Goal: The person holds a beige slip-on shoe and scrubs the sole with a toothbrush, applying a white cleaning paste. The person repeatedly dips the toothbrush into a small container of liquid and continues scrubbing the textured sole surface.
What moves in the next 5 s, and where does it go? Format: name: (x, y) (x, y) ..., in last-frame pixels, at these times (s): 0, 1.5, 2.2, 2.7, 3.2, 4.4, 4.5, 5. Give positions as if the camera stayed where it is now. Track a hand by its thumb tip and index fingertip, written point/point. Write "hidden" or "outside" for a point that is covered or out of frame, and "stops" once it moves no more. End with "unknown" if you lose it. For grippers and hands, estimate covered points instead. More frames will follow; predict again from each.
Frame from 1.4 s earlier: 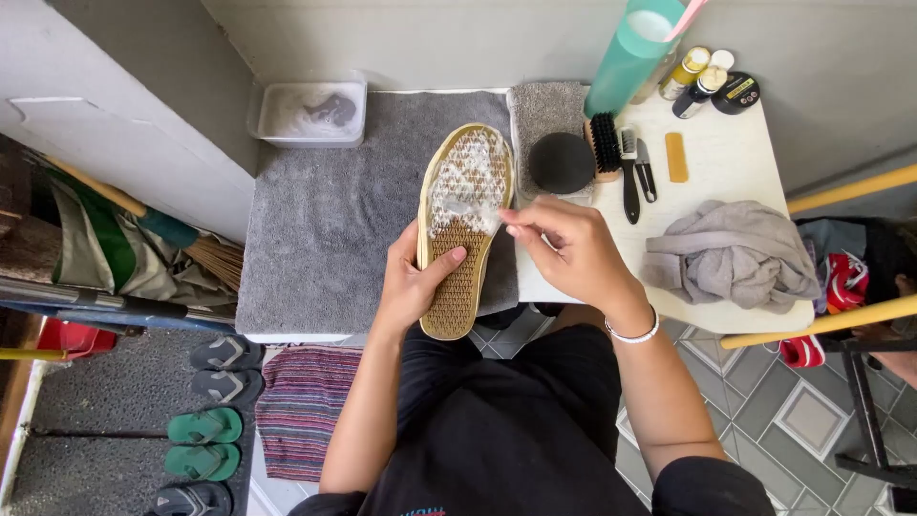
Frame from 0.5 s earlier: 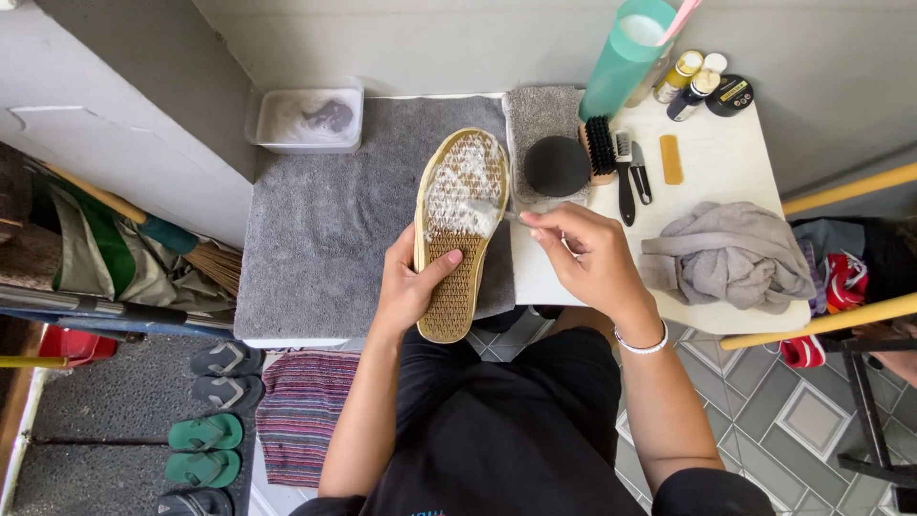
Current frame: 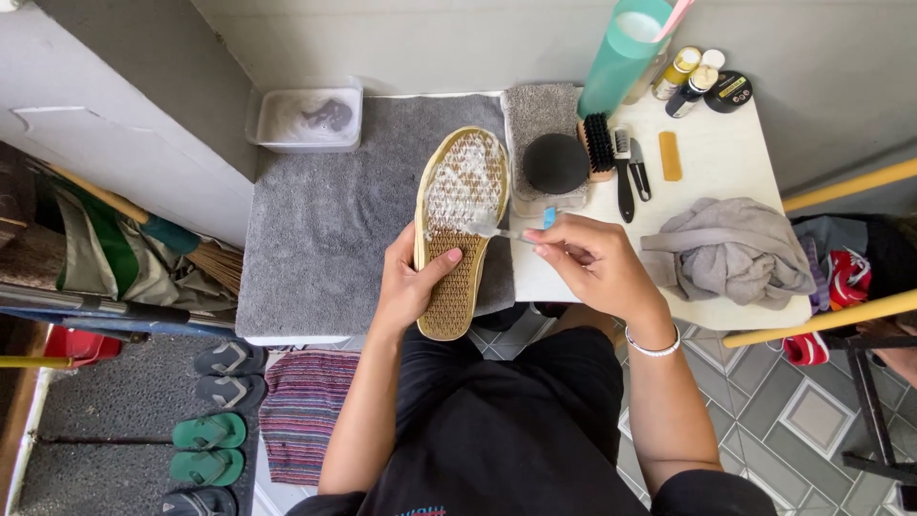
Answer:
beige slip-on shoe: (458, 234) (453, 233) (456, 233) (457, 232) (457, 232) (472, 242) (470, 245) (479, 245)
gray toothbrush: (514, 235) (518, 205) (533, 154) (512, 154) (485, 173) (490, 191) (491, 202) (498, 215)
left hand: (461, 245)/(454, 220) (457, 243)/(449, 222) (463, 245)/(456, 220) (467, 246)/(458, 228) (470, 241)/(453, 238) (492, 250)/(464, 256) stops
right hand: (538, 241)/(528, 243) (542, 215)/(531, 213) (555, 175)/(543, 164) (532, 170)/(520, 163) (506, 187)/(495, 189) (510, 211)/(493, 209) (512, 219)/(494, 218) (520, 230)/(507, 231)

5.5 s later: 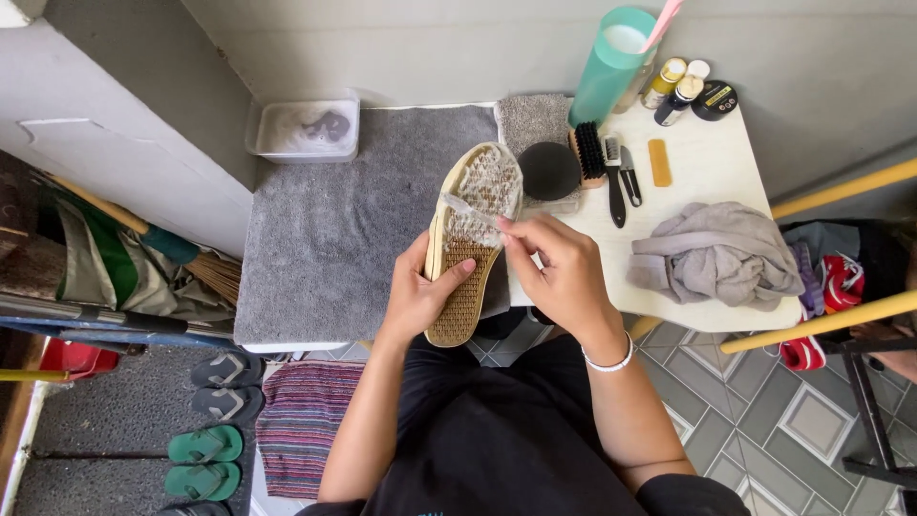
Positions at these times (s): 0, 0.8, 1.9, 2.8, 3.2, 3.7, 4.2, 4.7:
beige slip-on shoe: (467, 245) (455, 240) (446, 235) (442, 236) (447, 237) stops
gray toothbrush: (489, 218) (485, 227) (490, 233) (454, 242) (464, 231) (501, 201) (489, 184) (495, 166)
left hand: (486, 251)/(459, 257) (461, 252)/(453, 234) (451, 249)/(441, 229) (443, 251)/(433, 229) (449, 254)/(441, 234) (455, 251)/(447, 234) (461, 250)/(448, 241) (456, 252)/(446, 230)
right hand: (508, 234)/(493, 232) (499, 241)/(489, 240) (500, 254)/(493, 252) (466, 261)/(457, 266) (473, 249)/(464, 251) (512, 221)/(505, 222) (504, 205)/(489, 208) (509, 188)/(496, 191)

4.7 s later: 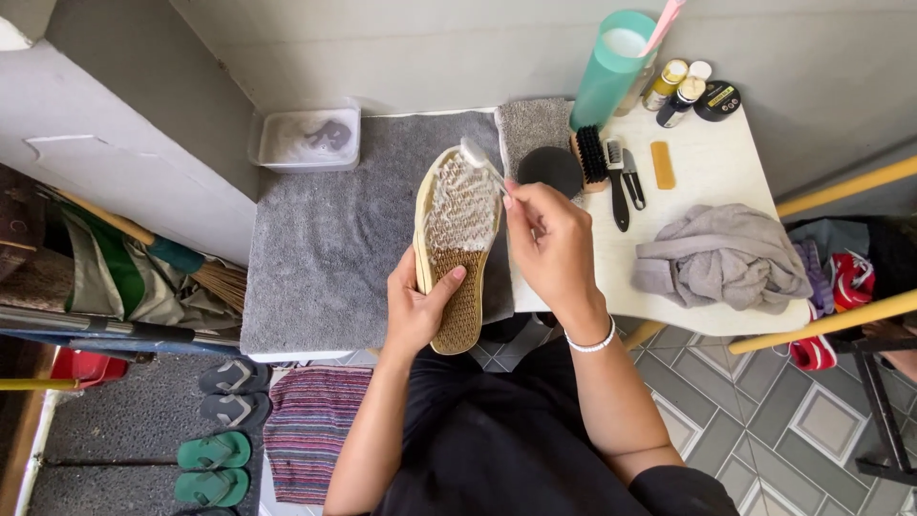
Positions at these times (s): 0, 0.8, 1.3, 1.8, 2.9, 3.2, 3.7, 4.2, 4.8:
gray toothbrush: (500, 179) (476, 199) (487, 183) (485, 190) (463, 215) (464, 215) (481, 180) (502, 176) (472, 204)
left hand: (462, 265)/(451, 243) (456, 263)/(446, 245) (459, 264)/(450, 245) (455, 259)/(446, 245) (455, 260)/(446, 249) (460, 254)/(443, 255) stops
right hand: (514, 200)/(501, 204) (495, 217)/(486, 221) (501, 202)/(492, 203) (503, 207)/(496, 211) (481, 223)/(476, 230) (483, 225)/(477, 233) (497, 200)/(489, 197) (523, 196)/(510, 184) (488, 225)/(477, 219)

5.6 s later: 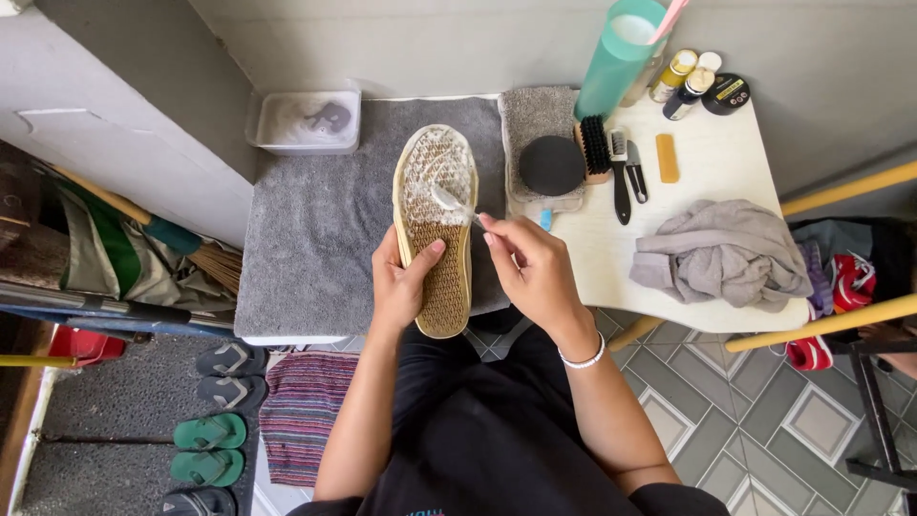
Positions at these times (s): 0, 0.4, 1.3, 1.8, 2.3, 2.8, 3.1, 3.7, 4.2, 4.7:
beige slip-on shoe: (437, 231) (438, 228) (434, 218) (423, 213) (429, 208) stops
gray toothbrush: (474, 218) (480, 217) (486, 175) (465, 139) (496, 159) (475, 151) (471, 144) (465, 145) (456, 150) (448, 173)
left hand: (444, 235)/(430, 234) (447, 231)/(431, 232) (440, 221)/(430, 215) (437, 216)/(419, 218) (446, 208)/(419, 219) (445, 219)/(421, 229) (447, 211)/(423, 221) stops
right hand: (488, 234)/(479, 229) (496, 232)/(486, 226) (506, 194)/(492, 184) (489, 154)/(475, 144) (516, 178)/(505, 170) (491, 163)/(479, 163) (489, 156)/(478, 157) (482, 158)/(475, 160) (478, 163)/(468, 168) (468, 182)/(458, 187)

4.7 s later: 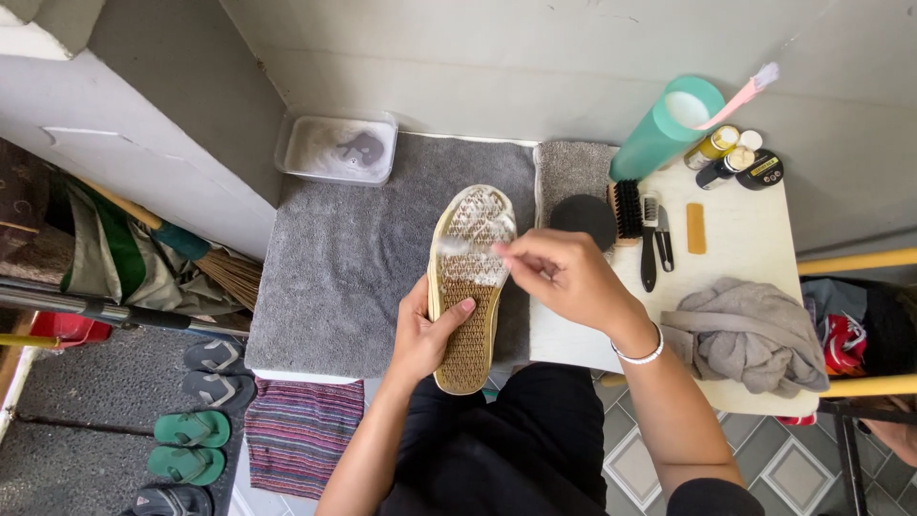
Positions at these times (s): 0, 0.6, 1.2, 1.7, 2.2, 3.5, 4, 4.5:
gray toothbrush: (487, 248) (489, 246) (501, 239) (499, 254) (500, 260) (528, 261) (542, 255) (545, 253)
right hand: (507, 260)/(497, 265) (510, 258)/(501, 264) (522, 253)/(512, 258) (520, 263)/(510, 267) (521, 271)/(510, 276) (552, 269)/(545, 275) (561, 269)/(553, 271) (567, 266)/(558, 270)

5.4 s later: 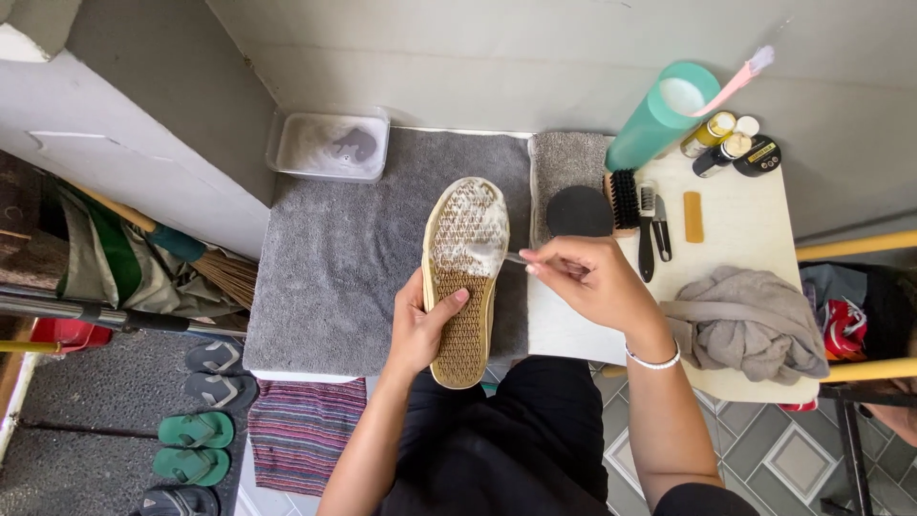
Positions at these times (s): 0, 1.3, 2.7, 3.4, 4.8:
gray toothbrush: (514, 258) (525, 209) (511, 220) (535, 231) (514, 220)
left hand: (477, 283)/(456, 287) (481, 285)/(459, 291) (491, 287)/(464, 297) stops
right hand: (536, 264)/(526, 264) (539, 229)/(533, 225) (523, 234)/(513, 238) (548, 253)/(542, 245) (523, 241)/(518, 244)

